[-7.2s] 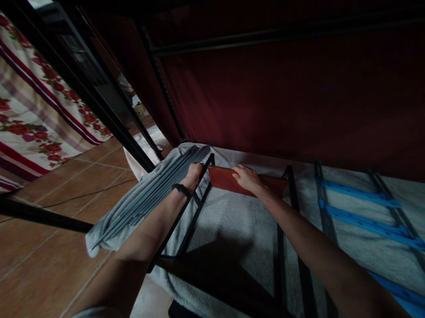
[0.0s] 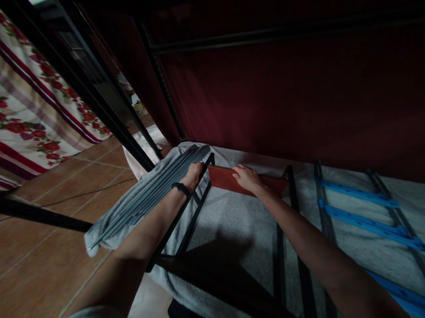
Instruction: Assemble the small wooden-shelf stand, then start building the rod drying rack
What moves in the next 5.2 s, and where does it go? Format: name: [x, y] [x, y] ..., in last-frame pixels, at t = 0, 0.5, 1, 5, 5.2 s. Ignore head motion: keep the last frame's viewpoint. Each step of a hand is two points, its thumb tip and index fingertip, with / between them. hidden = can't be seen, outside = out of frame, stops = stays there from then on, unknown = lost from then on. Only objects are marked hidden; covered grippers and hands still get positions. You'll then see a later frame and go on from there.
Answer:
right hand: [235, 174]/[232, 171] [235, 174]/[232, 171] [234, 175]/[232, 171] [235, 172]/[232, 164] [241, 171]/[238, 164]

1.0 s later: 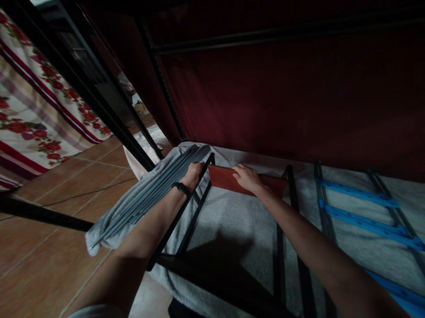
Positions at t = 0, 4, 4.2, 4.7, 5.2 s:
small metal hex key: hidden hidden hidden [257, 171] [303, 182]
left hand: [207, 161]/[205, 163] [178, 190]/[177, 191] [182, 174]/[180, 173] [254, 171]/[252, 167] [282, 176]/[286, 172]
right hand: [235, 174]/[232, 171] [235, 171]/[233, 164] [241, 170]/[238, 164] [264, 173]/[259, 165] [309, 185]/[303, 182]

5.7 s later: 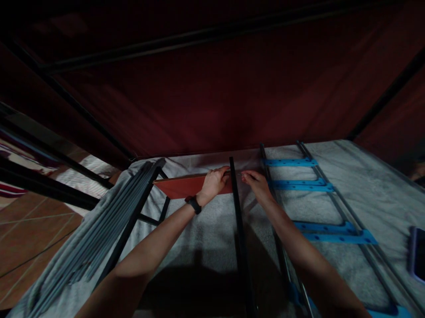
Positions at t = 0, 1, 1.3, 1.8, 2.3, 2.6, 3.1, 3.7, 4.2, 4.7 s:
right hand: [244, 174]/[241, 174] [238, 170]/[236, 174] [238, 169]/[235, 171] [239, 168]/[237, 178] [239, 171]/[236, 177] stops

